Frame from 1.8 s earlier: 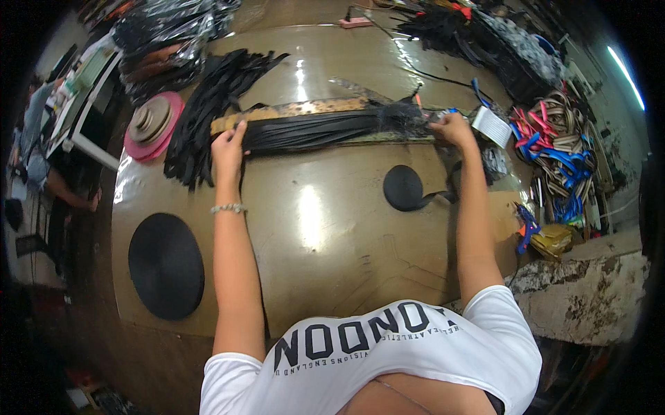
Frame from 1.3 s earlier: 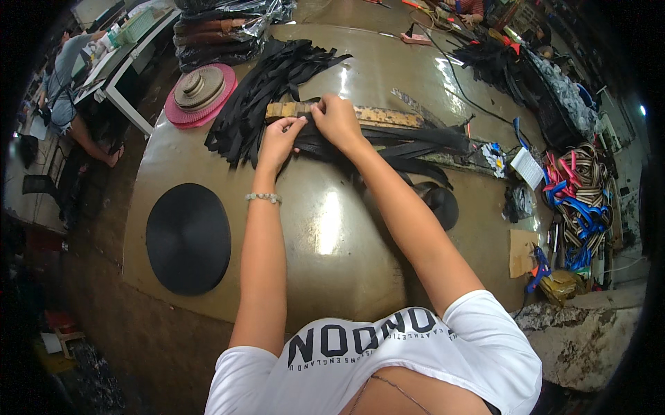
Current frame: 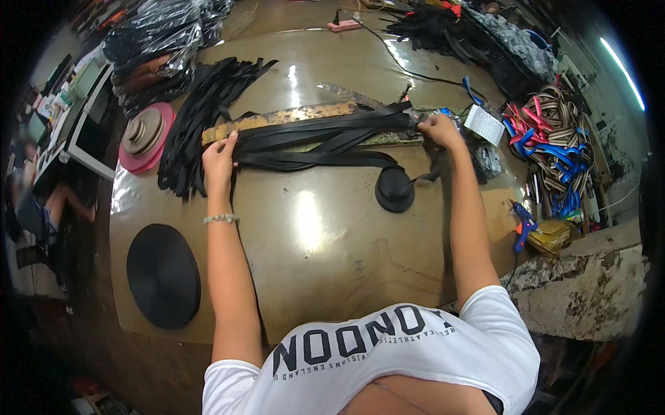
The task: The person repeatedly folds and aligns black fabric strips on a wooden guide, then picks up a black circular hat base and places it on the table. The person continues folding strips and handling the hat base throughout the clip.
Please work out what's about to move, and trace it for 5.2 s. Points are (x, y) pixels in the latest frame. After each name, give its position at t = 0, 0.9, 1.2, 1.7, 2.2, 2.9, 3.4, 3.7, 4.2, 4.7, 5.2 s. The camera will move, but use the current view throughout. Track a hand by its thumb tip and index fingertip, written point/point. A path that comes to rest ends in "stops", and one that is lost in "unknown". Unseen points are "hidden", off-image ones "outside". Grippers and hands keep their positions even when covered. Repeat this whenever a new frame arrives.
small roll of black webbing: (394, 190) (383, 201) (394, 191) (391, 192) (395, 190) (392, 169) (396, 191) stops
right hand: (420, 121)/(430, 125) (282, 121)/(286, 112) (436, 102)/(438, 107) (416, 119)/(416, 122) (433, 123)/(439, 123) (239, 128)/(250, 125) (425, 125)/(423, 124) (420, 113)/(424, 122) (429, 94)/(435, 100) (242, 125)/(252, 122) (434, 111)/(434, 115)

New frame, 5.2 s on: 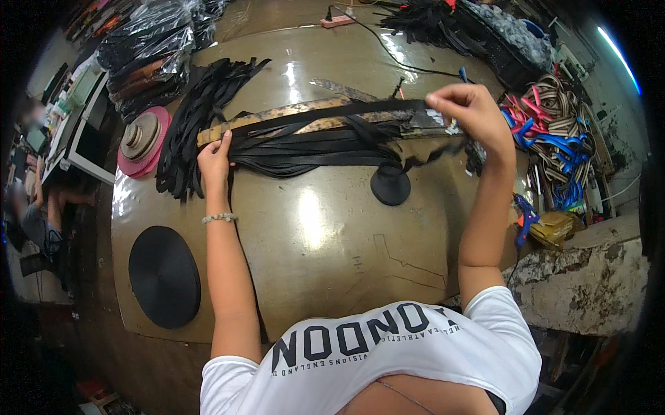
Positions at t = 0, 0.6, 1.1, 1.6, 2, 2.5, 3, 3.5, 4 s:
right hand: (426, 103)/(427, 107) (414, 111)/(416, 117) (399, 63)/(412, 68) (433, 89)/(439, 97) (234, 121)/(247, 120) (254, 138)/(259, 123) (425, 94)/(427, 97) (416, 114)/(419, 116) (425, 125)/(429, 127)

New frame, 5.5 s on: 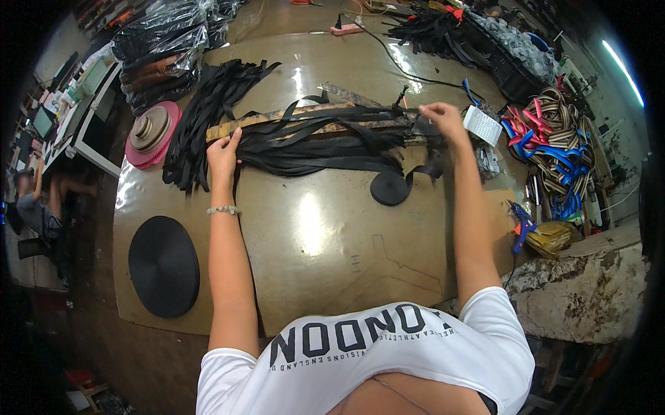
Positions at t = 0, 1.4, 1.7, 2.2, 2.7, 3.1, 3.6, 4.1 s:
small roll of black webbing: (390, 188) (387, 188) (387, 188) (387, 188) (399, 199) (332, 195) (255, 231) (252, 253)
bundle of black webbing strips: (317, 146) (163, 137) (163, 123) (206, 113) hidden hidden hidden hidden
left hand: (240, 128)/(235, 138) (83, 94)/(84, 103) (130, 1)/(118, 2) (139, 95)/(140, 84) (397, 212)/(413, 188) (338, 221)/(339, 208) (258, 238)/(259, 224) (407, 164)/(411, 159)
right hand: (422, 110)/(422, 112) (240, 181)/(242, 165) (189, 193)/(193, 188) (178, 134)/(177, 145) (403, 211)/(410, 191) (459, 256)/(453, 259) (558, 217)/(556, 211) (416, 173)/(406, 160)

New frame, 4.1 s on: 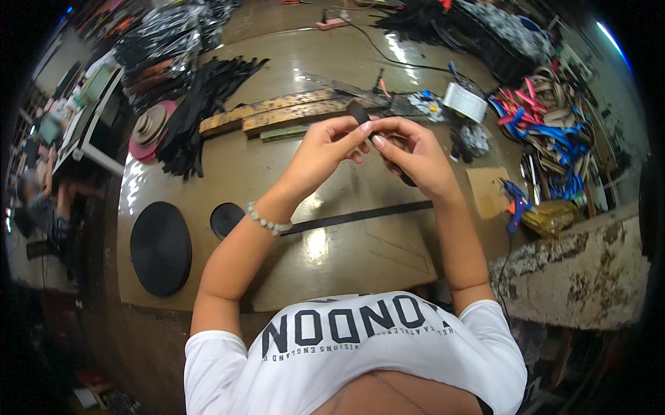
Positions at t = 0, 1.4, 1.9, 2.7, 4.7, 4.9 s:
small roll of black webbing: (228, 220) (270, 218) (274, 215) (269, 213) (273, 215) (291, 211)
bundle of black webbing strips: hidden (304, 105) (294, 111) (292, 115) (305, 118) (305, 114)
left hand: (368, 131)/(376, 129) (225, 122)/(228, 132) stops
right hand: (379, 141)/(371, 130) (404, 99)/(411, 103) (371, 69)/(376, 68) (318, 92)/(333, 92) (397, 114)/(403, 122) (423, 92)/(425, 99)

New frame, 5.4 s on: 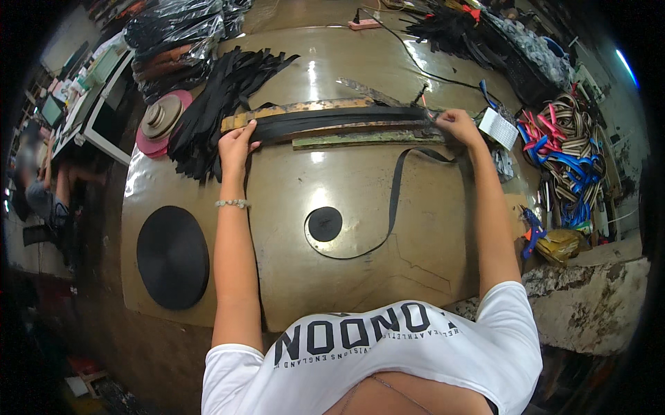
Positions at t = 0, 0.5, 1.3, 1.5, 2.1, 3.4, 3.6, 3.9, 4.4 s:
small roll of black webbing: (325, 224) (331, 223) (369, 191) (370, 190) (368, 200) (394, 187) (399, 187) (397, 188) (392, 190)
bundle of black webbing strips: (335, 118) (341, 121) (338, 120) (336, 120) (344, 124) (336, 121) (330, 122) (346, 126) (329, 130)
right hand: (436, 119)/(442, 120) (263, 111)/(269, 115) (435, 109)/(437, 114) (431, 116)/(434, 118) (263, 108)/(267, 114) (435, 117)/(440, 119) (436, 98)/(442, 97) (261, 114)/(266, 114) (313, 113)/(328, 108)

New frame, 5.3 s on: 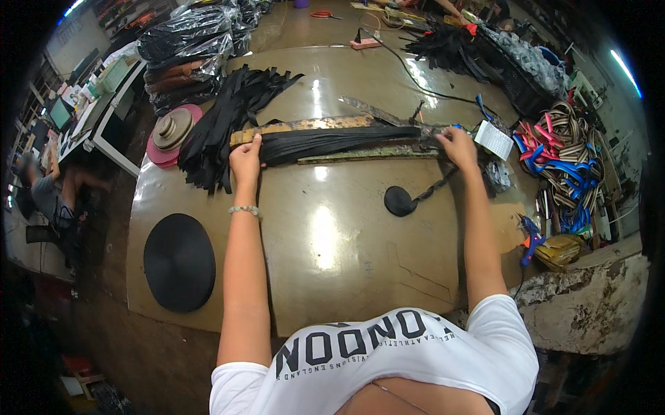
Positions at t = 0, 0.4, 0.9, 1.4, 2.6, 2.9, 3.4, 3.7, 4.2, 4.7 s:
small roll of black webbing: (399, 200) (406, 199) (416, 197) (426, 196) (414, 184) (414, 188) (411, 191) (416, 190) (416, 190) (410, 193)
bundle of black webbing strips: (332, 140) (331, 147) (331, 149) (336, 139) (336, 145) (325, 147) (334, 140) (330, 144) (338, 146) (331, 155)
right hand: (440, 132)/(445, 133) (273, 130)/(278, 130) (294, 132)/(305, 127) (439, 120)/(442, 128) (267, 135)/(275, 135) (364, 137)/(369, 134) (427, 130)/(428, 136) (434, 137)/(441, 142) (263, 134)/(269, 130) (410, 129)/(411, 129)

